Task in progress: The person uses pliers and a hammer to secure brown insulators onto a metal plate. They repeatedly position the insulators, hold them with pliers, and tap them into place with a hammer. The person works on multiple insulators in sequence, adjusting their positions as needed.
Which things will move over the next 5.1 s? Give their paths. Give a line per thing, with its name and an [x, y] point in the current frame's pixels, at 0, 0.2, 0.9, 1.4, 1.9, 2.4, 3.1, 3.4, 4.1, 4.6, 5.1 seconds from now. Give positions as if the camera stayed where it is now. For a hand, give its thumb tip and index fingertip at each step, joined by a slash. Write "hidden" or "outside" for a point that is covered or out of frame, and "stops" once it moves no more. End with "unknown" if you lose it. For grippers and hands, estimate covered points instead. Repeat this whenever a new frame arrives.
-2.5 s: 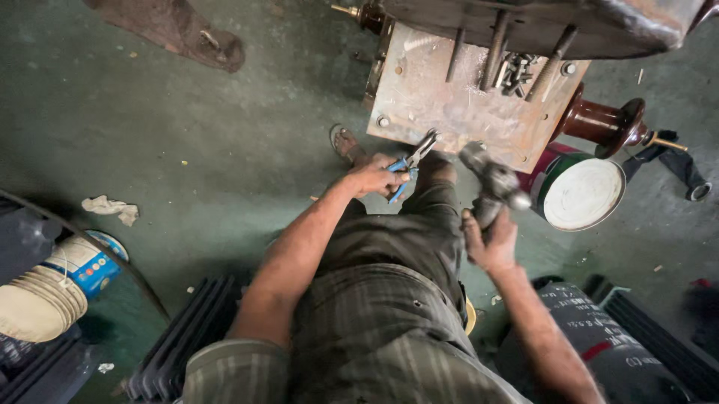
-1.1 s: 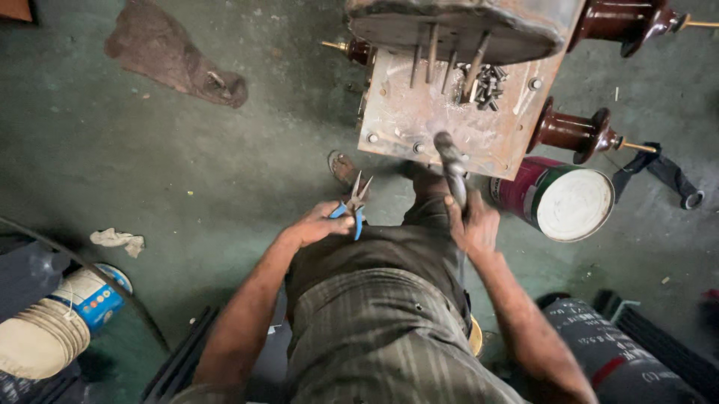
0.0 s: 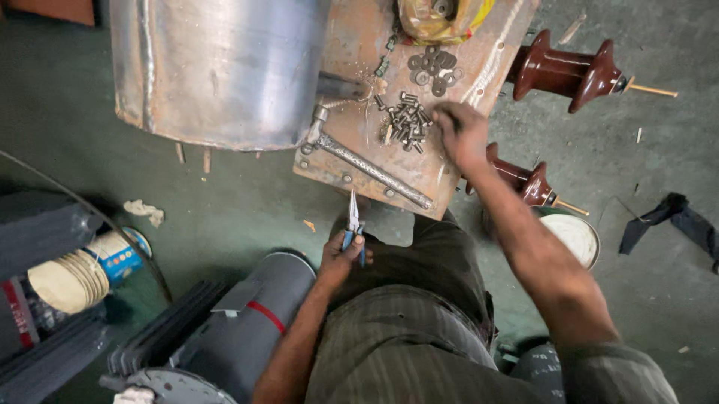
blue-handled needle-nose pliers: [354, 227] [355, 226] [341, 221] [422, 227] [436, 233] [426, 227] [418, 240] [434, 230] stops
short steel bolt: hidden hidden hidden hidden [434, 168] [424, 175] [455, 191] [456, 191] [458, 197] stops
left hand: [359, 238]/[362, 234] [361, 237]/[363, 230] [345, 234]/[349, 230] [414, 241]/[415, 228] [417, 241]/[416, 233] [412, 239]/[409, 232] [417, 253]/[415, 254] [435, 245]/[436, 244] [442, 235]/[445, 233] stops
right hand: [437, 118]/[440, 110] [434, 159]/[432, 149] [421, 137]/[436, 138] [435, 143]/[451, 130] [439, 172]/[436, 164] [426, 177]/[423, 169] [457, 193]/[459, 187] [456, 192]/[455, 185] [459, 198]/[460, 193] [414, 177]/[416, 157] [389, 191]/[388, 175]

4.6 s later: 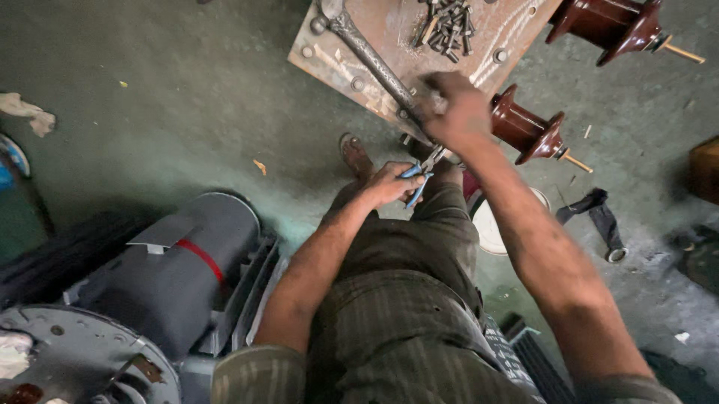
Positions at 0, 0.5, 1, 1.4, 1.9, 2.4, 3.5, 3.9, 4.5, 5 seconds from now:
blue-handled needle-nose pliers: [424, 169] [421, 172] [423, 166] [420, 166] [418, 166] [353, 171] hidden hidden hidden [382, 186]
steel ball-peen hammer: [376, 67] [379, 72] [479, 206] [554, 293] [502, 223] [469, 189] [398, 92] stops
left hand: [427, 177]/[426, 179] [428, 176]/[429, 176] [419, 178]/[419, 181] [418, 179]/[417, 180] [415, 178]/[414, 180] [352, 184]/[354, 185] outside outside outside [397, 210]/[407, 194]
right hand: [420, 103]/[427, 80] [393, 111]/[394, 93] [463, 203]/[481, 203] [493, 251]/[506, 246] [471, 214]/[483, 210] [458, 181]/[472, 181] [448, 84]/[453, 65] [421, 68]/[426, 45] [467, 42]/[466, 28] [472, 20]/[470, 6]

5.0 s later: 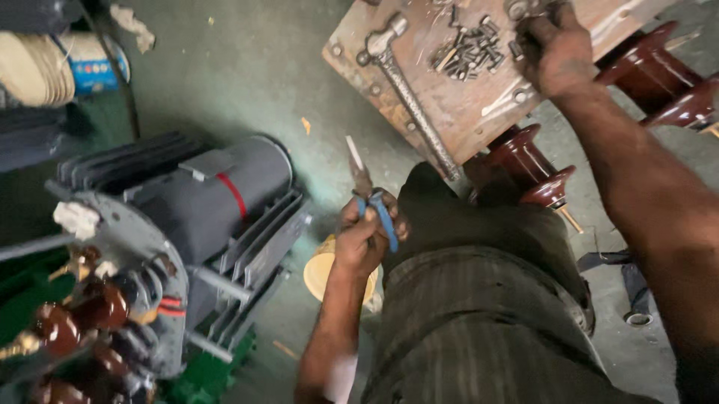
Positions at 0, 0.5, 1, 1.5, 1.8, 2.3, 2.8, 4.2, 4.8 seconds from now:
blue-handled needle-nose pliers: [365, 189] [406, 164] [421, 178] [459, 198] [491, 189] [497, 173] [504, 152] [485, 171] hidden
short steel bolt: hidden hidden [504, 118] [491, 129] [494, 130] [482, 125] [486, 125] hidden [495, 114]
left hand: [369, 212]/[386, 201] [408, 179]/[412, 181] [422, 190]/[427, 192] [462, 212]/[466, 206] [496, 205]/[502, 204] [501, 188]/[506, 187] [507, 168]/[514, 159] [502, 166]/[491, 144] [522, 169]/[515, 156]
right hand: [525, 47]/[524, 32] [495, 125]/[491, 118] [514, 112]/[513, 104] [500, 125]/[497, 115] [502, 128]/[498, 119] [490, 119]/[489, 115] [495, 123]/[499, 109] [425, 142]/[426, 103] [412, 103]/[414, 82]

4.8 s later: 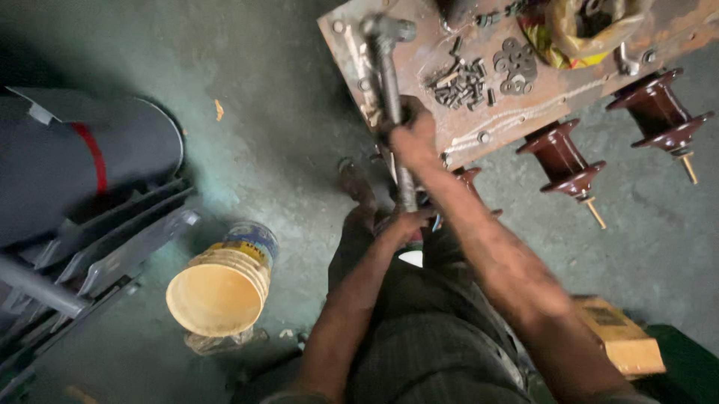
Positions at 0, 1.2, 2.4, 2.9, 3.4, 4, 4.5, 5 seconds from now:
blue-handled needle-nose pliers: hidden [428, 188] [367, 214] [325, 201] [380, 214] [449, 231] [435, 206] [441, 200]
steel ball-peen hammer: [393, 108] [500, 193] [488, 183] [405, 116] [414, 131] stops
left hand: [448, 216]/[441, 203] [436, 206]/[434, 199] [369, 227]/[371, 225] [327, 216]/[332, 216] [383, 233]/[386, 231] [458, 248]/[458, 250] [442, 223]/[443, 224] [446, 215]/[448, 215]
right hand: [383, 122]/[387, 104] [498, 216]/[493, 200] [486, 198]/[492, 183] [399, 130]/[412, 107] [501, 100]/[506, 83] [491, 115]/[495, 107] [485, 113]/[486, 106] [507, 117]/[503, 120]

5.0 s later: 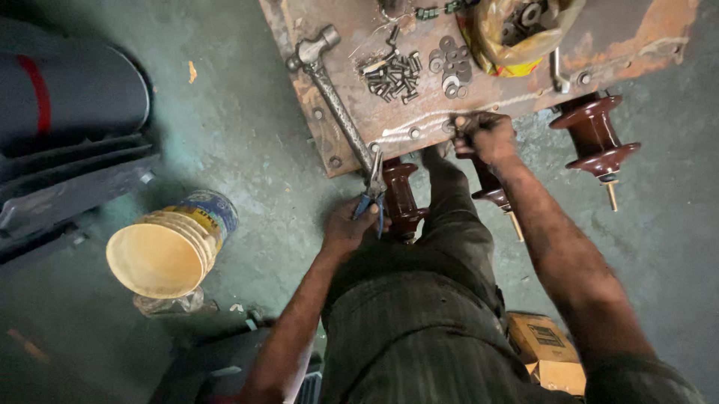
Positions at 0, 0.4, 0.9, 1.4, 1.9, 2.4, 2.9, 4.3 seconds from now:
blue-handled needle-nose pliers: [375, 191] [412, 183] [431, 159] [438, 155] [439, 149] [441, 146] [436, 153] [434, 153]
steel ball-peen hammer: [339, 110] [339, 110] [339, 110] [339, 110] [336, 110] [347, 120] [496, 186] [520, 214]
left hand: [376, 205]/[381, 207] [410, 199]/[409, 203] [431, 171]/[433, 175] [443, 171]/[441, 169] [438, 164]/[437, 160] [425, 141]/[426, 141] [441, 170]/[438, 169] [434, 170]/[433, 171]
right hand: [457, 120]/[455, 123] [455, 115]/[456, 118] [453, 121]/[456, 121] [452, 122]/[458, 121] [336, 140]/[344, 104] [347, 150]/[345, 115] [480, 190]/[507, 178] [500, 220]/[511, 214]

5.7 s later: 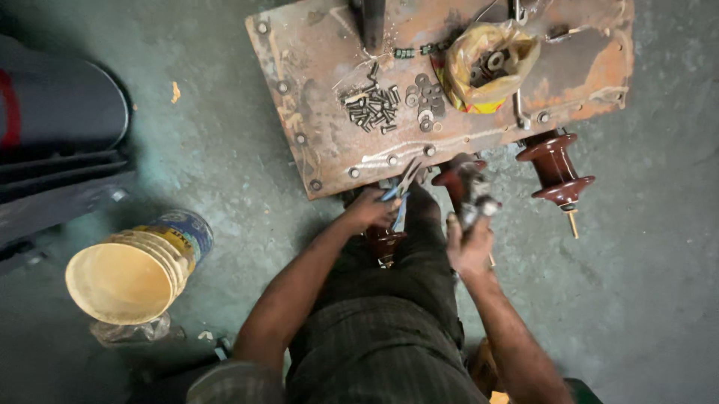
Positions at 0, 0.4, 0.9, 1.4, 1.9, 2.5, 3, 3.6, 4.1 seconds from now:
blue-handled needle-nose pliers: [401, 189] [348, 200] [278, 210] [320, 205] [325, 208] [311, 213] [344, 212] [399, 206] [434, 181]
steel ball-peen hammer: [470, 219] [431, 194] [360, 162] stops
short steel bolt: hidden hidden hidden hidden hidden [376, 123] [450, 152] [464, 153] [459, 151]
flat metal washer: [426, 126] [426, 126] [426, 126] [422, 125] [448, 144] [453, 142] [453, 142] [453, 142] hidden
left hand: [400, 202]/[401, 207] [348, 213]/[354, 216] [287, 224]/[294, 220] [326, 219]/[333, 217] [332, 222]/[336, 223] [321, 228]/[326, 231] [348, 228]/[353, 228] [398, 221]/[401, 217] [432, 192]/[431, 196]
right hand: [454, 213]/[473, 201] [424, 204]/[437, 183] [342, 166]/[343, 149] [415, 130]/[426, 124] [448, 147]/[451, 142] [372, 135]/[376, 125] [448, 155]/[446, 148] [463, 150]/[460, 147] [459, 149]/[459, 146]

